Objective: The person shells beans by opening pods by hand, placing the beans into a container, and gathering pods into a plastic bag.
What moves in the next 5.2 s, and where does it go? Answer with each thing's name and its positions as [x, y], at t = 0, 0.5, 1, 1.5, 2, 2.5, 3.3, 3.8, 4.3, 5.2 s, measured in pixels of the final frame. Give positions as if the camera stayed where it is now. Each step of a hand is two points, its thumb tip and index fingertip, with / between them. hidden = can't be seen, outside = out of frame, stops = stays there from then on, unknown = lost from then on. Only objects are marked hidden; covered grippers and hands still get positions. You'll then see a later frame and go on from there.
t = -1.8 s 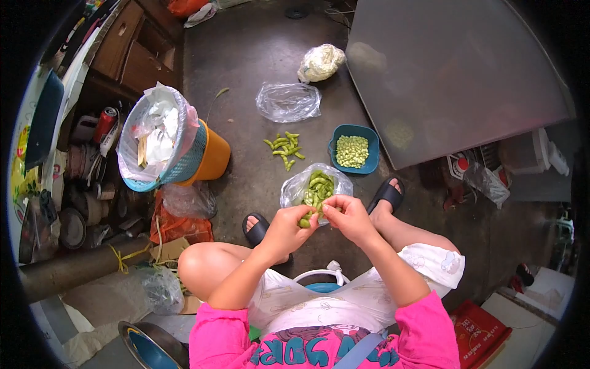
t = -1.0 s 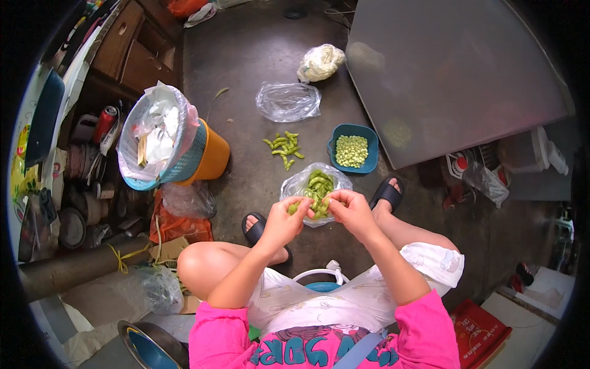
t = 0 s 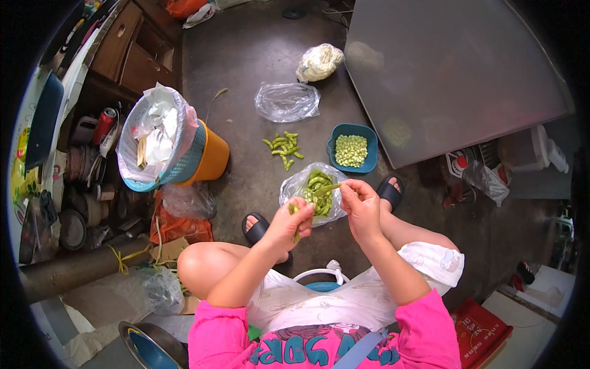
green bean pod: hidden [294, 191] [317, 207] [314, 214] [316, 220] [315, 230] [317, 216] [317, 218] [316, 216] [318, 209]
left hand: [308, 202]/[305, 210] [294, 194]/[302, 189] [313, 215]/[314, 208] [312, 220]/[314, 224] [315, 225]/[315, 232] [315, 221]/[319, 237] [314, 223]/[313, 218] [310, 221]/[317, 224] [310, 221]/[311, 220] [315, 216]/[312, 208]
right hand: [344, 187]/[342, 185] [323, 207]/[316, 201] [324, 207]/[319, 203] [321, 216]/[315, 213] [323, 222]/[318, 219] [326, 225]/[323, 222] [319, 218]/[319, 215] [322, 218]/[321, 213] [321, 215]/[320, 212] [324, 204]/[322, 207]

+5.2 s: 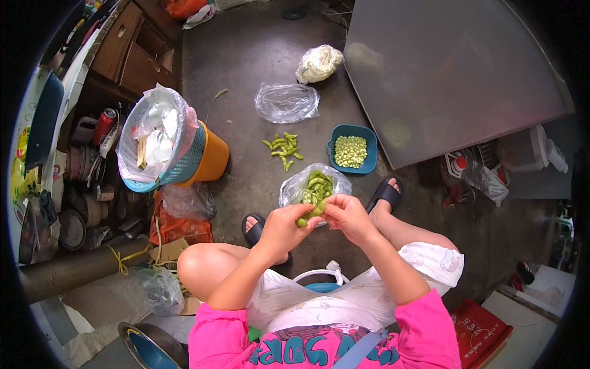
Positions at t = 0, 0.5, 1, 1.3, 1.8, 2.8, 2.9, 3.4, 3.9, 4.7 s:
green bean pod: hidden hidden hidden hidden hidden [303, 218] [304, 219] [314, 212] stops
left hand: [315, 217]/[312, 208] [311, 214]/[314, 217] [311, 217]/[311, 217] [312, 222]/[312, 222] [317, 235]/[315, 227] [305, 196]/[320, 202] [296, 191]/[322, 202] [306, 200]/[318, 202] [317, 213]/[318, 203] [316, 215]/[317, 215]
right hand: [324, 204]/[322, 207] [323, 208]/[321, 208] [318, 211]/[317, 213] [318, 218]/[317, 215] [321, 220]/[314, 215] [337, 195]/[328, 196] [332, 199]/[323, 202] [325, 203]/[323, 202] [324, 207]/[319, 212] [324, 209]/[318, 207]

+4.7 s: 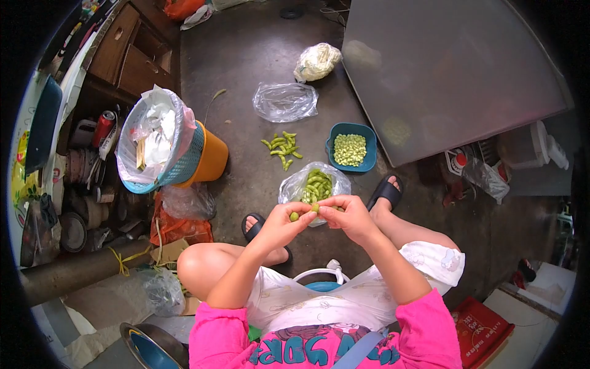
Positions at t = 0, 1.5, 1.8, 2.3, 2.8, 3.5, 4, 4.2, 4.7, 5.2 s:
green bean pod: [314, 208] [316, 215] [316, 217] [313, 213] [319, 215] [316, 216] [316, 208] [316, 209] [312, 212] [302, 199]
left hand: [313, 215]/[315, 214] [313, 221]/[311, 221] [312, 212]/[319, 225] [311, 215]/[311, 218] [316, 221]/[313, 223] [310, 221]/[310, 220] [312, 215]/[310, 212] [313, 215]/[312, 218] [312, 217]/[306, 217] [303, 207]/[301, 200]
right hand: [322, 208]/[316, 206] [320, 216]/[319, 216] [323, 214]/[320, 214] [314, 214]/[317, 210] [321, 219]/[321, 211] [320, 212]/[318, 210] [319, 204]/[319, 207] [320, 204]/[319, 207] [317, 207]/[313, 211] [335, 192]/[329, 196]

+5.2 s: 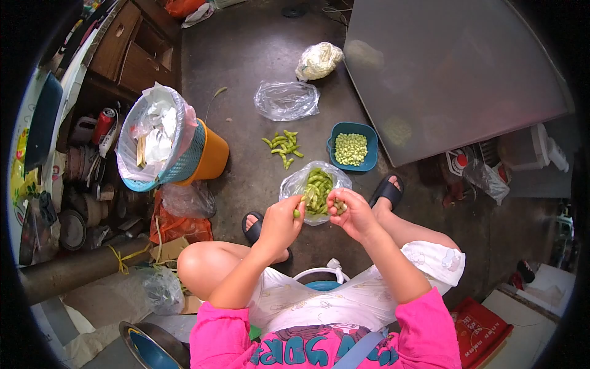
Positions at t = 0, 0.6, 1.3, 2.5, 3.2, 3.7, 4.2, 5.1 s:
green bean pod: hidden [301, 218] [306, 229] [320, 217] [318, 212] stops
handful of shelled beans: [338, 207] [339, 211] [329, 216] [341, 211] [342, 207] [338, 209] stops
left hand: [305, 206]/[303, 199] [290, 186]/[320, 194] [301, 196]/[328, 210] [316, 214]/[322, 226] [311, 208]/[313, 206] [317, 219]/[312, 216] [314, 218]/[310, 222] [313, 218]/[309, 223]
right hand: [337, 191]/[331, 195] [334, 194]/[325, 194] [312, 220]/[310, 220] [326, 216]/[319, 212] [328, 209]/[322, 206] [323, 213]/[319, 209] stops

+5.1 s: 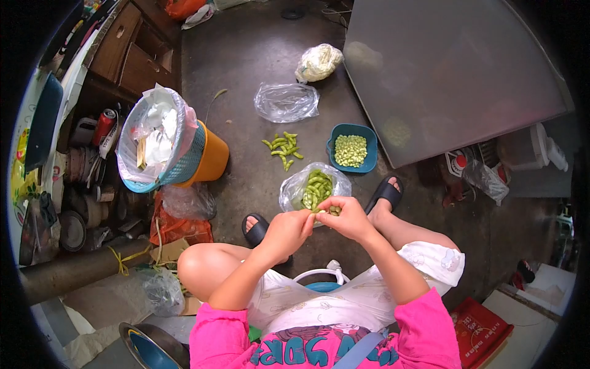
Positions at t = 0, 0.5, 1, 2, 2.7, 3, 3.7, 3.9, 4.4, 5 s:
handful of shelled beans: [334, 210] [333, 210] [336, 208] hidden [337, 209] [333, 212] [334, 209] [336, 205] [354, 190] hidden
left hand: [313, 219]/[309, 224] [309, 215]/[308, 193] [307, 211]/[314, 195] [307, 207]/[313, 214] [310, 212]/[309, 216] [309, 213]/[306, 215] [307, 208]/[301, 213] [305, 209]/[303, 205] [312, 206]/[310, 199] [297, 188]/[310, 190]

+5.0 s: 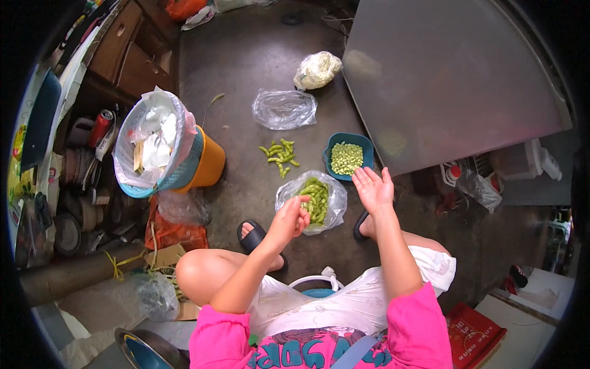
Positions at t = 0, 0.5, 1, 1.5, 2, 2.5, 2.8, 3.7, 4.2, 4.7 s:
green bean pod: [304, 207] [302, 234] [315, 218] [317, 229] [320, 225] [312, 226] [316, 230] [311, 227] [308, 220] [313, 218]
left hand: [297, 198]/[309, 200] [286, 201]/[305, 192] [312, 221]/[317, 224] [314, 231]/[317, 238] [320, 233]/[315, 238] [310, 232]/[304, 233] [313, 232]/[311, 242] [311, 231]/[304, 236] [304, 221]/[299, 227] [311, 226]/[306, 226]
right hand: [387, 166]/[364, 166] [306, 228]/[306, 222] [323, 217]/[317, 215] [322, 229]/[319, 227] [324, 227]/[321, 224] [317, 227]/[315, 223] [321, 229]/[319, 225] [317, 230]/[313, 226] [316, 215]/[313, 215] [318, 214]/[316, 214]

